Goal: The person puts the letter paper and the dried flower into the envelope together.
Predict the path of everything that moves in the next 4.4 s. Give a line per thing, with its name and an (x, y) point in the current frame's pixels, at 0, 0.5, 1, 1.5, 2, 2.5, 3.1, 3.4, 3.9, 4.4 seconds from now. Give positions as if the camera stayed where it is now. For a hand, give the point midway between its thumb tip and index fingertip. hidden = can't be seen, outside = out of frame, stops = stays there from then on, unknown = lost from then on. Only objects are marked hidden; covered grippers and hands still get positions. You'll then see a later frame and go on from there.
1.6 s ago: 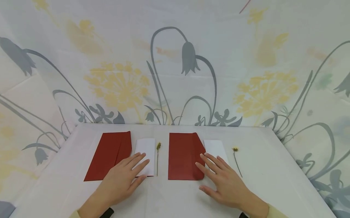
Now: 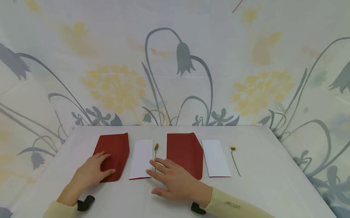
right hand: (151, 180) (136, 180) (122, 180) (118, 180) (119, 181) (121, 180) (121, 181) (121, 181) (121, 180) (125, 171)

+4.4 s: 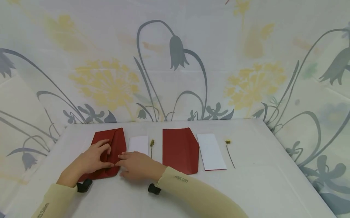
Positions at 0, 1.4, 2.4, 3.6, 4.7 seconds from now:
folded white letter paper: (138, 151) (137, 157) (139, 155) (141, 147) (139, 140)
right hand: (121, 169) (147, 147) (147, 144) (150, 140) (150, 135)

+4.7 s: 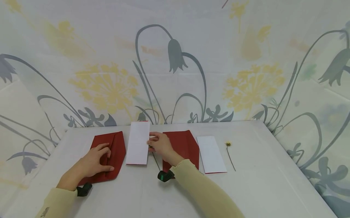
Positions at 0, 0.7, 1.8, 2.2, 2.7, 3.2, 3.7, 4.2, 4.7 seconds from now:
folded white letter paper: (138, 143) (129, 148) (122, 150) (118, 156) (118, 157) (118, 156) (117, 156) stops
right hand: (150, 137) (139, 142) (129, 149) (127, 155) (128, 152) (126, 152) (124, 153) (119, 153) (120, 152)

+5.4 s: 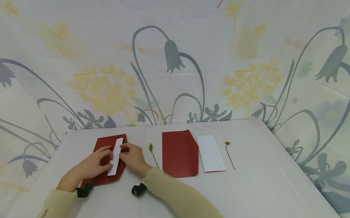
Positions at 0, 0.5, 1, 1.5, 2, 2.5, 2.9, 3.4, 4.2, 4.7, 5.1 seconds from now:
right hand: (122, 150) (119, 152) (115, 152) (116, 151) (115, 153) (116, 153) (118, 151) (134, 147) (155, 148) (153, 154) (151, 155)

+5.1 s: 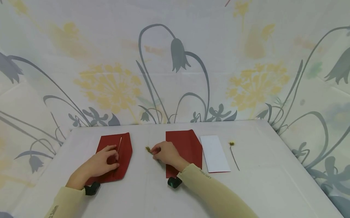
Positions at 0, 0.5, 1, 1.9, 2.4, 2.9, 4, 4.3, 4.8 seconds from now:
dried flower with oval yellow-green head: (155, 156) (153, 155) (152, 154) (152, 156) (140, 153) (132, 149) (126, 151) stops
right hand: (154, 154) (155, 152) (154, 152) (151, 149) (140, 146) (135, 140) (129, 145) (129, 143) (128, 145)

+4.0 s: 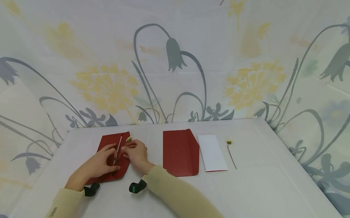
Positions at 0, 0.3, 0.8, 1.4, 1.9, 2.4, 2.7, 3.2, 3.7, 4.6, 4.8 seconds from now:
right hand: (127, 145) (127, 143) (125, 145) (124, 146) (123, 148) stops

